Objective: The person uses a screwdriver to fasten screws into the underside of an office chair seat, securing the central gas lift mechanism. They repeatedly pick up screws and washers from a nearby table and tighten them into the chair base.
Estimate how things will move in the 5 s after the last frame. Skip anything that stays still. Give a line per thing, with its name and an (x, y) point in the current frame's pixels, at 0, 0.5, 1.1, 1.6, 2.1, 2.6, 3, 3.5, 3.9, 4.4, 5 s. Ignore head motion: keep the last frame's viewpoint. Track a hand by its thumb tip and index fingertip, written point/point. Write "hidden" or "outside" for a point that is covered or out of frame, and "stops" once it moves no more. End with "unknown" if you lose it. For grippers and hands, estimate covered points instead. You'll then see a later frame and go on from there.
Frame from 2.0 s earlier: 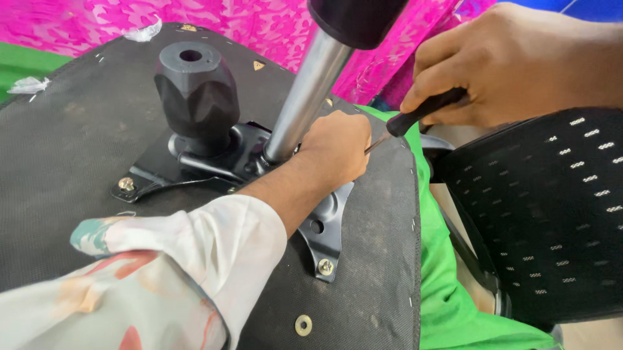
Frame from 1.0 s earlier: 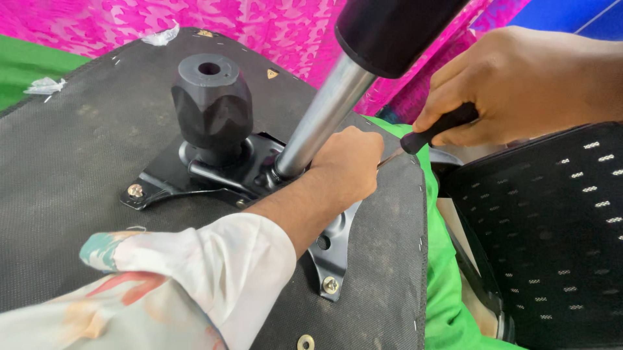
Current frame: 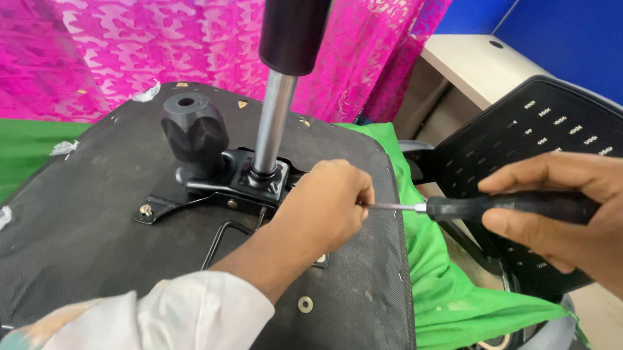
black-handled screwdriver: (467, 208) (480, 246) (415, 250) (390, 205) (377, 202) (362, 198) (371, 199) (368, 209) (370, 209) (368, 213) (361, 218)
left hand: (359, 210)/(360, 204) (308, 194)/(310, 189) (317, 262)/(317, 257) (322, 261)/(313, 257) (320, 265)/(311, 259) (324, 257)/(321, 255) (327, 260)/(319, 256) (328, 265)/(319, 257) (325, 265)/(322, 257) (325, 265)/(321, 259) (328, 267)/(318, 261)
right hand: (477, 215)/(482, 187) (492, 256)/(501, 232) (420, 261)/(422, 241) (406, 210)/(411, 170) (381, 183)/(375, 144) (380, 178)/(375, 148) (365, 174)/(374, 156) (385, 186)/(399, 172) (378, 202)/(372, 168) (368, 210)/(375, 187) (378, 195)/(412, 193)

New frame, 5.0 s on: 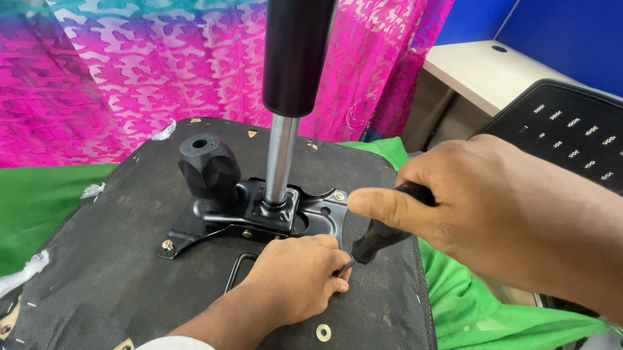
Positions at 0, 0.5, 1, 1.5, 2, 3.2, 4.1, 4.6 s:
black-handled screwdriver: (376, 239) (379, 211) (386, 227) (380, 228) (381, 216) (370, 234) (387, 225) (378, 220)
right hand: (390, 216)/(424, 211) (380, 225)/(383, 200) (368, 228)/(370, 192) (383, 236)/(393, 198) (391, 214)/(391, 178) (393, 219)/(412, 198) (399, 215)/(399, 188) (394, 212)/(393, 179)

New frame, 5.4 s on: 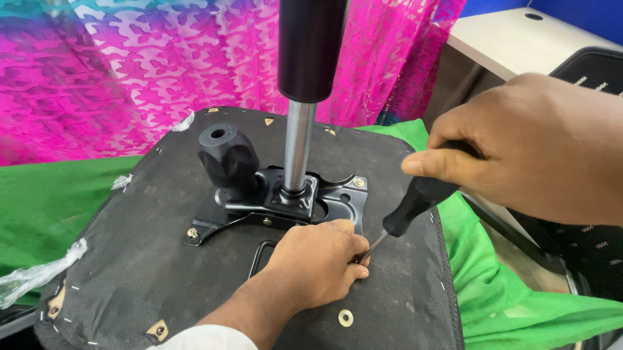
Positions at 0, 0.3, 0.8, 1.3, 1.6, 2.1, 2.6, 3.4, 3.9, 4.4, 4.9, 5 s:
black-handled screwdriver: (409, 209) (397, 208) (398, 206) (405, 205) (409, 208) (398, 230) (400, 226) (414, 229) (420, 230) (423, 247) (432, 244) (433, 236)
left hand: (367, 274)/(354, 267) (367, 273)/(355, 267) (365, 273)/(356, 275) (365, 271)/(358, 269) (366, 271)/(359, 269) (363, 269)/(357, 268) (358, 272)/(357, 269) (356, 271)/(364, 268) (355, 271)/(365, 268) (345, 278)/(360, 270) stops
right hand: (417, 176)/(446, 168) (402, 211)/(391, 166) (410, 204)/(391, 160) (428, 185)/(415, 163) (446, 196)/(428, 160) (422, 245)/(404, 213) (442, 250)/(396, 222) (424, 235)/(418, 219) (473, 247)/(428, 240) (465, 274)/(407, 246) (474, 248)/(429, 235) (462, 250)/(424, 227)

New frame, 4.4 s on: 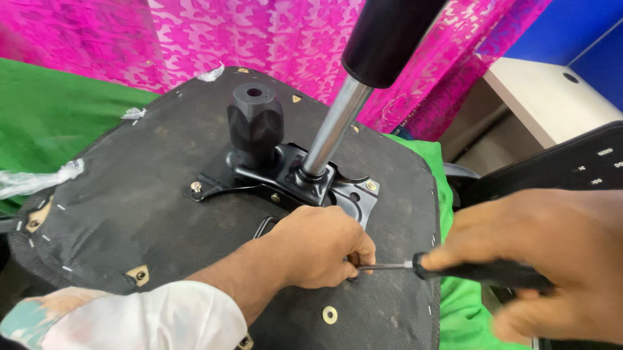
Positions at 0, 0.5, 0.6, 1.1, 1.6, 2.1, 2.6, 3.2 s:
black-handled screwdriver: (443, 266) (440, 267) (445, 259) (439, 260) (439, 261) outside outside hidden
left hand: (347, 275)/(364, 272) (346, 278)/(364, 276) (347, 280)/(365, 278) (353, 281)/(369, 275) (359, 287)/(365, 268) (379, 255)/(408, 220) outside outside
right hand: (480, 303)/(426, 261) (481, 282)/(439, 257) (471, 280)/(438, 248) (485, 275)/(442, 259) (464, 263)/(463, 249) outside outside outside

